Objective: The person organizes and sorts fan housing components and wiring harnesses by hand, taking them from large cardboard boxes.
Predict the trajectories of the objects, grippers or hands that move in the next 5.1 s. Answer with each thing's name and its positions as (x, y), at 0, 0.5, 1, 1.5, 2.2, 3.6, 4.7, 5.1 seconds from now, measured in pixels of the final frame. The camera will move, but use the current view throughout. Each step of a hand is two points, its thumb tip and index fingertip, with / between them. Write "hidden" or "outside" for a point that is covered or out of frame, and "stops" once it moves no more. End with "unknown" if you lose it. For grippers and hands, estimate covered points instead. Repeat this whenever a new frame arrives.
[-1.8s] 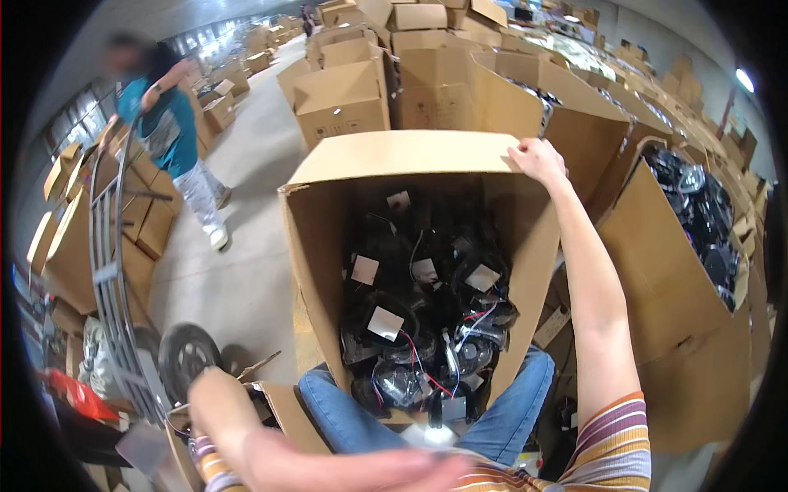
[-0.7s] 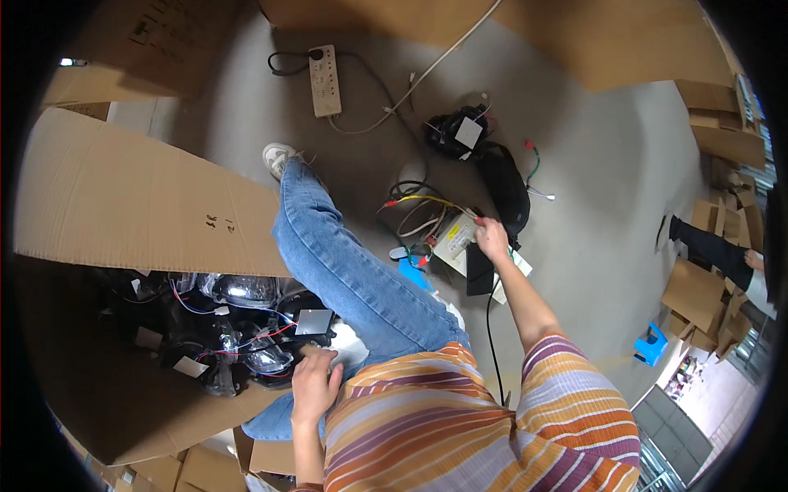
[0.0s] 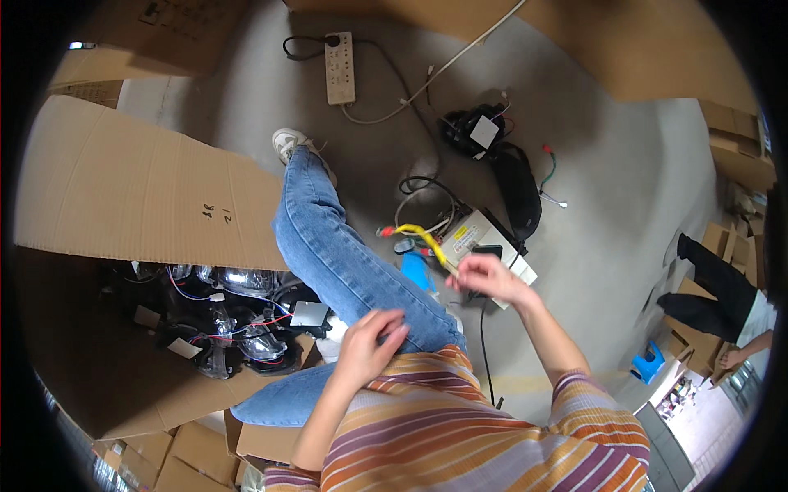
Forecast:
multicolored test cable with white connector: (425, 240) (419, 361) (353, 416) (319, 430) (305, 432) (308, 456) (315, 458) (279, 438)
black housing with clear lens and wires: (308, 315) (308, 315) (308, 315) (308, 315) (308, 315) (263, 416) (293, 410) (279, 402)
left hand: (403, 330)/(399, 317) (404, 324)/(412, 274) (360, 406)/(373, 393) (346, 430)/(339, 424) (318, 424)/(309, 417) (299, 417)/(275, 393) (355, 461)/(345, 449) (321, 436)/(334, 430)
right hand: (460, 279)/(460, 282) (441, 414)/(440, 409) (435, 270)/(413, 273) (335, 443)/(314, 436) (325, 422)/(322, 417) (335, 441)/(331, 440) (340, 448)/(333, 449) (320, 410)/(314, 409)

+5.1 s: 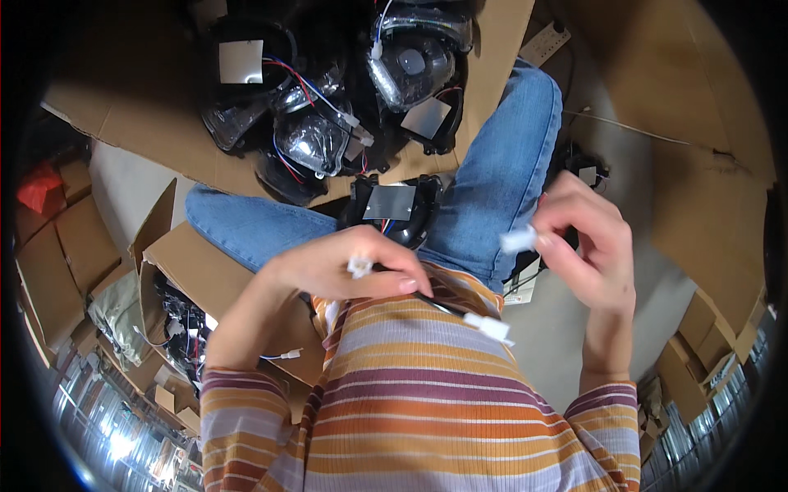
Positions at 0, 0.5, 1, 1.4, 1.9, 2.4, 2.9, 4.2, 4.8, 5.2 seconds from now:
multicolored test cable with white connector: (520, 240) (496, 299) (460, 287) (534, 261) (442, 285) (448, 281) (507, 342) (385, 284) (439, 290) (426, 319)
black housing with clear lens and wires: (390, 207) (375, 204) (380, 197) (355, 223) (216, 385) stops
black housing with clear lens and wires: (243, 61) (243, 61) (243, 61) (243, 61) (243, 61) (253, 61) (278, 170) (278, 215) (280, 219) (281, 230)
left hand: (414, 295)/(428, 297) (385, 286)/(400, 278) (386, 285)/(397, 289) (244, 349)/(258, 329) (163, 401)/(151, 391) (301, 76)/(297, 75) (225, 123)/(252, 107) (359, 283)/(369, 254) (358, 292)/(376, 248) (373, 302)/(388, 281)
right hand: (531, 245)/(533, 238) (510, 296)/(512, 285) (485, 286)/(491, 280) (538, 264)/(541, 259) (458, 284)/(459, 274) (461, 288)/(463, 280) (517, 349)/(517, 342) (397, 294)/(399, 294) (456, 292)/(459, 292) (438, 324)/(443, 319)

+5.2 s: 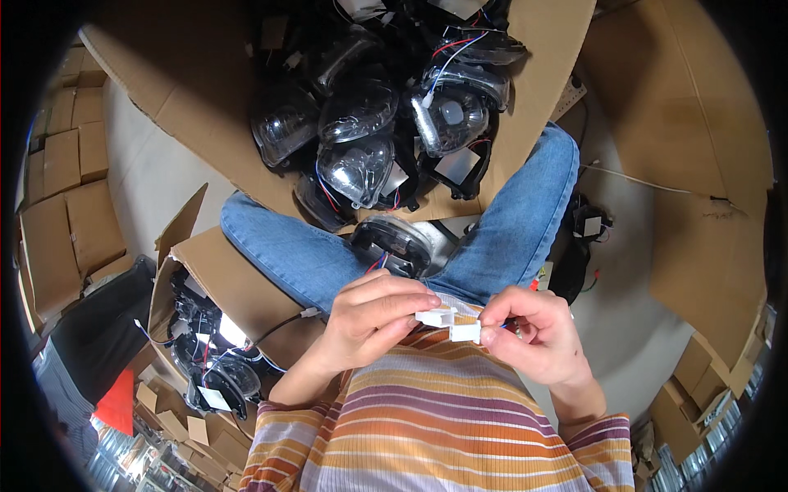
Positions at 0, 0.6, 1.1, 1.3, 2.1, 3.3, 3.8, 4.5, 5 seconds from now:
multicolored test cable with white connector: (468, 332) (451, 329) (466, 303) (470, 300) (491, 283) (463, 335) (447, 289) (504, 307) (497, 296)
black housing with clear lens and wires: (392, 246) (366, 228) (203, 394) stops
black housing with clear lens and wires: (485, 47) (485, 47) (485, 47) (485, 47) (474, 42) (386, 233) (381, 225) (390, 225) (390, 220)
left hand: (415, 321)/(434, 302) (393, 324)/(395, 311) (198, 440)/(191, 424) (268, 338)/(255, 314) (440, 49)/(437, 40) (449, 262)/(450, 224) (442, 255)/(438, 221) (414, 289)/(429, 274) (406, 297)/(419, 281)
right hand: (478, 337)/(481, 333) (467, 330)/(469, 331) (477, 308)/(478, 308) (478, 306)/(479, 305) (502, 289)/(500, 287) (482, 340)/(484, 333) (466, 297)/(474, 294) (514, 311)/(515, 306) (506, 302)/(507, 303)

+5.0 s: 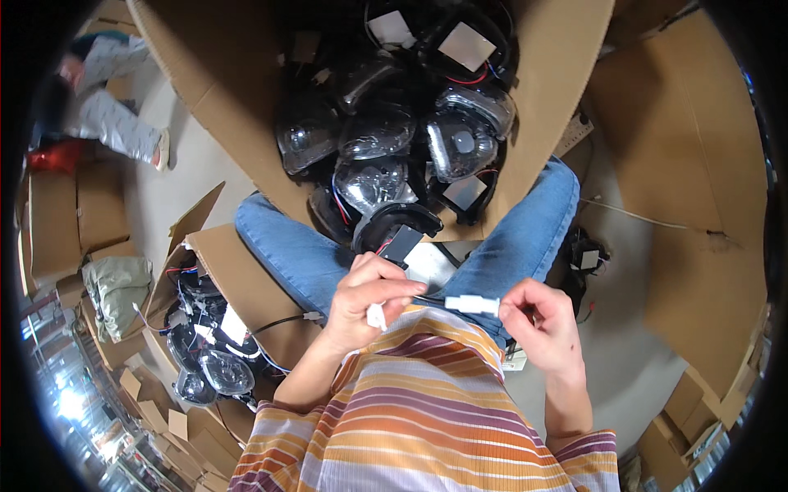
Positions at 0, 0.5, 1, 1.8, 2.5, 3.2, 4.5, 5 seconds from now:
multicolored test cable with white connector: (490, 306) (524, 297) (469, 288) (480, 268) (464, 277) (463, 266) (457, 247) (467, 236)
black housing with clear lens and wires: (396, 234) (353, 271) (190, 408) (214, 411) stops
smaller open cardboard box of housings: (224, 332) (224, 332) (224, 332) (240, 363) (226, 367) (227, 365) (209, 387) (278, 319)
left hand: (406, 302)/(420, 287) (275, 366)/(274, 349) (183, 398)/(174, 389) (180, 194)/(180, 195) (173, 234)/(188, 242) (169, 220)/(188, 227) (185, 359)/(183, 356) (280, 448)/(292, 447)
right hand: (498, 312)/(499, 313) (530, 302)/(533, 305) (480, 293)/(482, 293) (488, 270)/(487, 273) (472, 278)/(474, 280) (472, 267)/(474, 266) (465, 248)/(464, 248) (473, 238)/(472, 237)

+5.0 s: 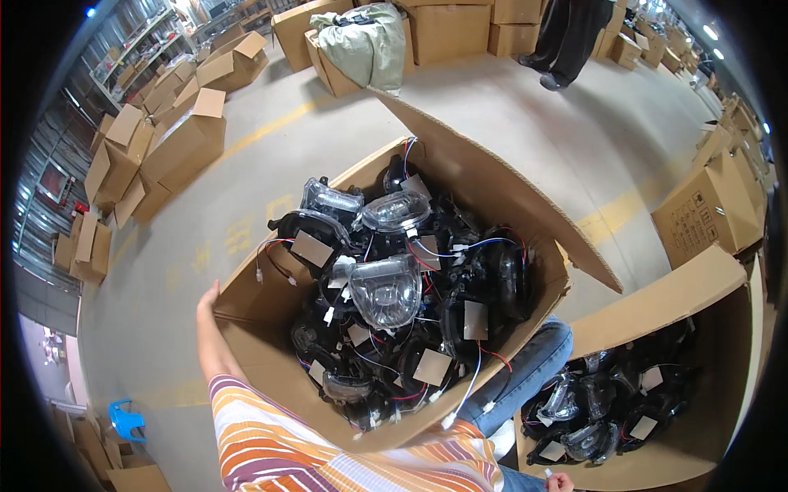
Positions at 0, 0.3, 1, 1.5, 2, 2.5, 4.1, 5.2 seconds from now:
smaller open cardboard box of housings: (388, 289) (383, 290) (376, 288) (376, 290) (380, 296) (379, 308) (373, 297) (380, 296)
left hand: (219, 280)/(220, 293) (200, 293)/(201, 289) (204, 295)/(202, 292) (197, 293)/(197, 293) (142, 271)/(140, 273) (208, 245)/(193, 233) (190, 285)/(196, 285) (211, 282)/(201, 296)

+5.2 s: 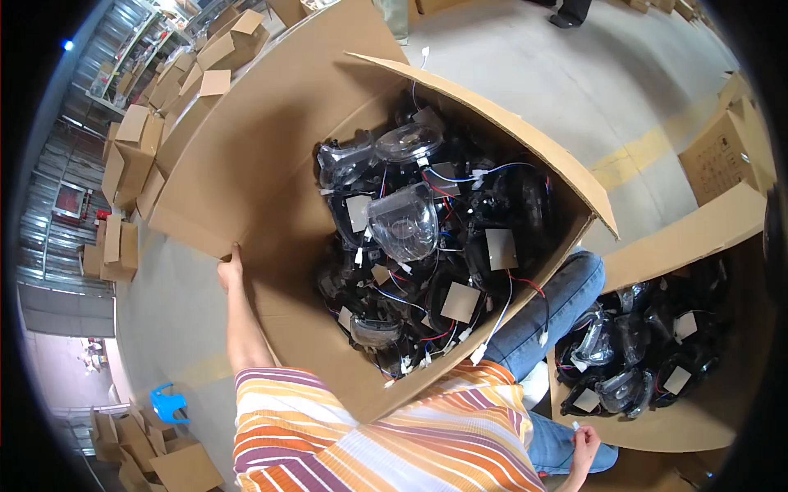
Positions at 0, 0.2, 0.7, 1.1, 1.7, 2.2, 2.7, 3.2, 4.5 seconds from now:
smaller open cardboard box of housings: (406, 236) (399, 235) (405, 236) (408, 238) (402, 238) (401, 247) (406, 244) (404, 241) (355, 204)
left hand: (234, 241)/(226, 258) (225, 242)/(220, 253) (239, 257)/(236, 251) (237, 236)/(227, 246) (188, 246)/(195, 234) (237, 179)/(223, 144) (253, 159)/(240, 132) (245, 130)/(239, 115) (287, 129)/(271, 104)
right hand: (577, 428)/(574, 432) (578, 428)/(575, 431) (578, 426)/(574, 430) (584, 425)/(580, 430) (580, 423)/(577, 427) (576, 421)/(574, 424) (573, 420)/(571, 423) (570, 422)/(568, 425) (353, 74)/(313, 44)

